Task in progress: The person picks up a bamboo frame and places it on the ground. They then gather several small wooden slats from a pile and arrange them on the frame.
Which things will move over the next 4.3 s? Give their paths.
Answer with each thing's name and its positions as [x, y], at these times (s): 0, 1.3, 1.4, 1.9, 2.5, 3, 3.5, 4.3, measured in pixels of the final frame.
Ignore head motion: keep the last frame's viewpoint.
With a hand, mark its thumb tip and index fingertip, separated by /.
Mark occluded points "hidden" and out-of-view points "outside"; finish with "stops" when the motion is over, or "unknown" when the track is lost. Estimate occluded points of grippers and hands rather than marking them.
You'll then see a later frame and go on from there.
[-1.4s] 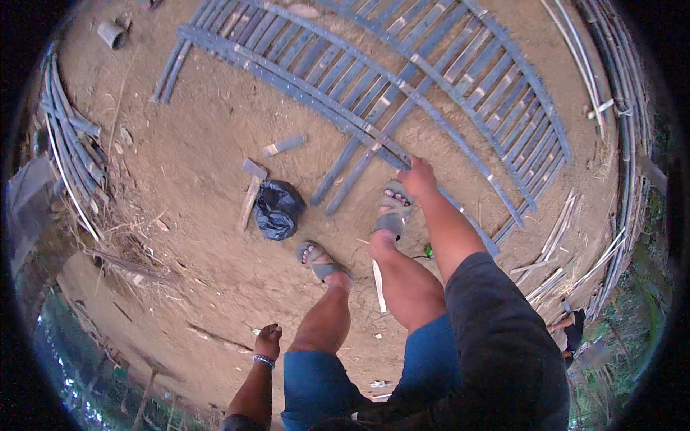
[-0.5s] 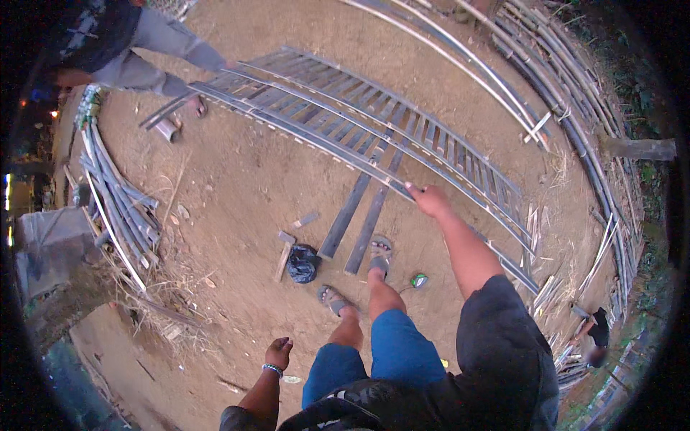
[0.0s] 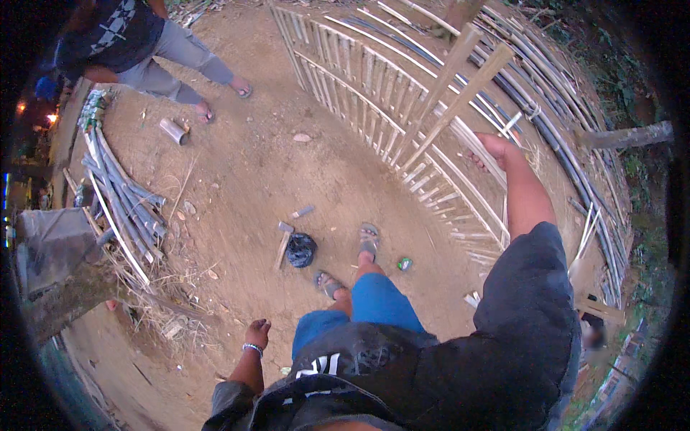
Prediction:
slatted bamboo frame: [397, 131] [452, 225] [453, 230] [453, 220] [436, 221] [435, 229] [429, 235] [437, 223]
left hand: [269, 324]/[265, 323] [441, 207]/[434, 215] [443, 204]/[438, 217] [434, 196]/[427, 200] [379, 189]/[375, 187] [364, 259]/[369, 257] [481, 126]/[472, 114] [498, 157]/[503, 168]
right hand: [470, 132]/[467, 149] [533, 321]/[509, 337] [530, 329]/[503, 343] [505, 334]/[473, 342] [469, 330]/[446, 332] [444, 324]/[427, 328] [398, 307]/[386, 315] [401, 243]/[375, 253]

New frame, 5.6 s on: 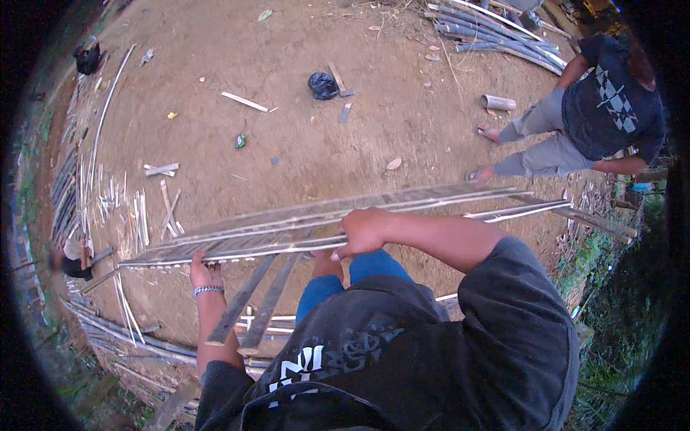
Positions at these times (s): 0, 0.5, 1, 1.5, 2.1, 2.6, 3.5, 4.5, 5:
slatted bamboo frame: [307, 226] [306, 188] [316, 210] [322, 216] [324, 203] stops
left hand: [201, 251]/[201, 250] [246, 244]/[244, 242] [256, 269]/[264, 266] [276, 278]/[280, 280] [280, 262]/[283, 264] [303, 254]/[289, 237] [301, 255]/[289, 238] [299, 262]/[292, 245] [300, 262]/[292, 244]
right hand: [338, 258]/[352, 241] [353, 231]/[353, 215] [366, 262]/[366, 248] [365, 269]/[363, 256] [362, 253]/[362, 238] [361, 257]/[365, 238] [357, 258]/[363, 238] [371, 247]/[377, 230] [362, 224]/[369, 208]

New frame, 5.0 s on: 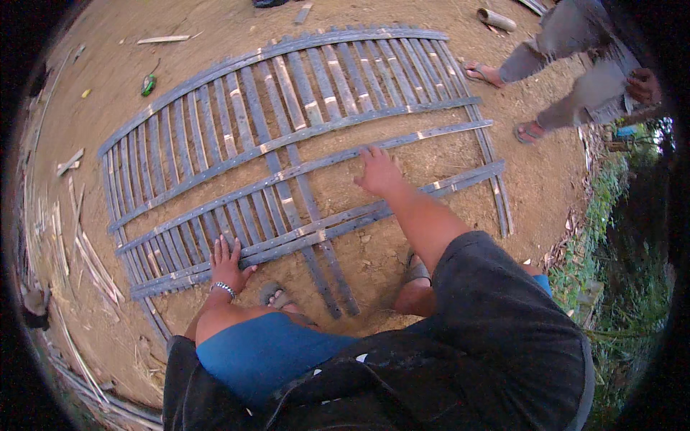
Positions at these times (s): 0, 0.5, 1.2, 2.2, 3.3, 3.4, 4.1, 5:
left hand: [254, 269]/[236, 240] [255, 270]/[239, 239] [252, 272]/[242, 246] [275, 245]/[255, 206] unknown
right hand: [356, 179]/[364, 148] [380, 166]/[393, 138] [409, 196]/[430, 200] [391, 187]/[423, 176] unknown

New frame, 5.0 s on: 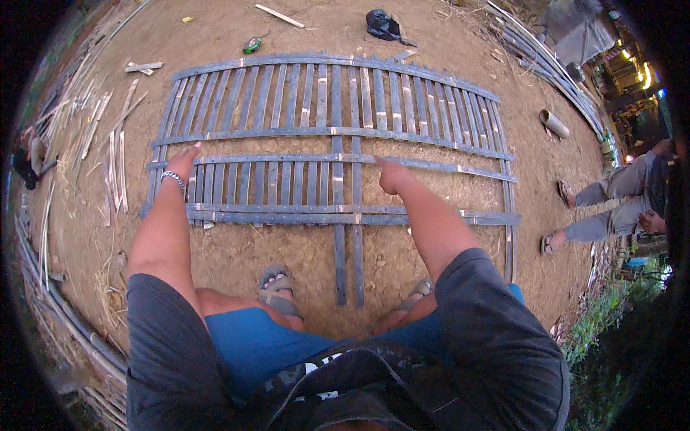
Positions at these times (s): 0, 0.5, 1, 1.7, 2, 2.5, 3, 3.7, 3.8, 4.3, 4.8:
left hand: [200, 151]/[192, 148] [201, 143]/[200, 137] [224, 139]/[219, 136] [217, 143]/[218, 136] [220, 142]/[209, 136] [214, 145]/[215, 141] [211, 162]/[213, 156] [196, 356]/[200, 344] outside/[211, 424] outside outside
right hand: [388, 181]/[378, 156] [458, 195]/[457, 186] [453, 235]/[446, 230] [439, 239]/[430, 225] [436, 238]/[428, 225] [436, 237]/[426, 224] [425, 229]/[415, 219] [421, 306]/[414, 290] [415, 360]/[406, 349] [555, 213]/[543, 200] [59, 274]/[110, 187]

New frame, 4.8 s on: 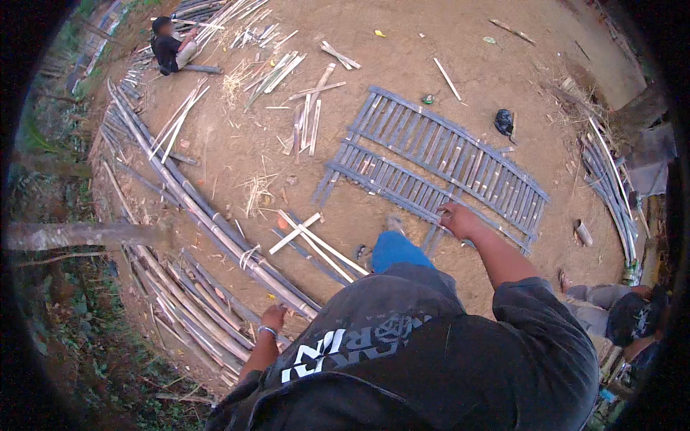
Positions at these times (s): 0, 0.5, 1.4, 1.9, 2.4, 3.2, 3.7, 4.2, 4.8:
left hand: [286, 315]/[286, 307] [258, 240]/[252, 237] [216, 193]/[220, 191] [186, 182]/[185, 185] [190, 150]/[190, 153] [255, 9]/[254, 11] outside outside outside
right hand: [443, 223]/[443, 212] [462, 220]/[464, 215] [378, 186]/[384, 184] [275, 96]/[279, 90] [321, 117]/[324, 117] [299, 86]/[302, 89] outside [322, 17]/[324, 21] outside

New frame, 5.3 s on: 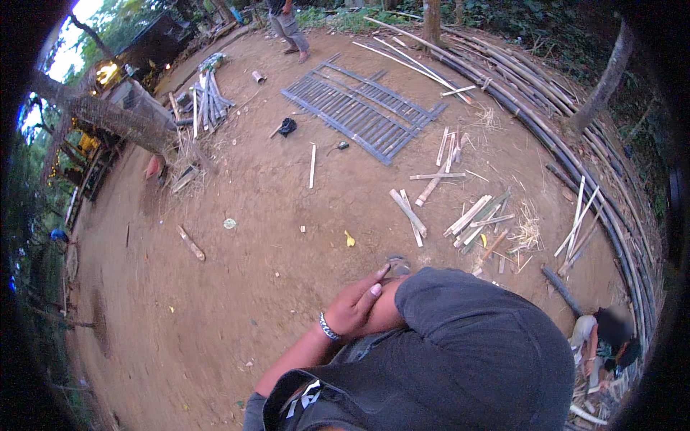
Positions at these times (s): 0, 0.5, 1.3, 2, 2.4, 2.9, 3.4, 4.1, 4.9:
left hand: [379, 289]/[389, 271] [404, 325]/[398, 306] [380, 341]/[374, 339] [502, 377]/[502, 374] [484, 387]/[477, 383] [482, 393]/[476, 387] [485, 396]/[476, 389] [463, 395]/[465, 384] [414, 358]/[408, 348]
right hand: [348, 322]/[343, 318] [354, 338]/[346, 329] [484, 411]/[487, 407] [510, 392]/[515, 375] [489, 383]/[493, 379] [489, 390]/[491, 387] [491, 395]/[483, 388] [450, 392]/[449, 391] [455, 392]/[457, 389]

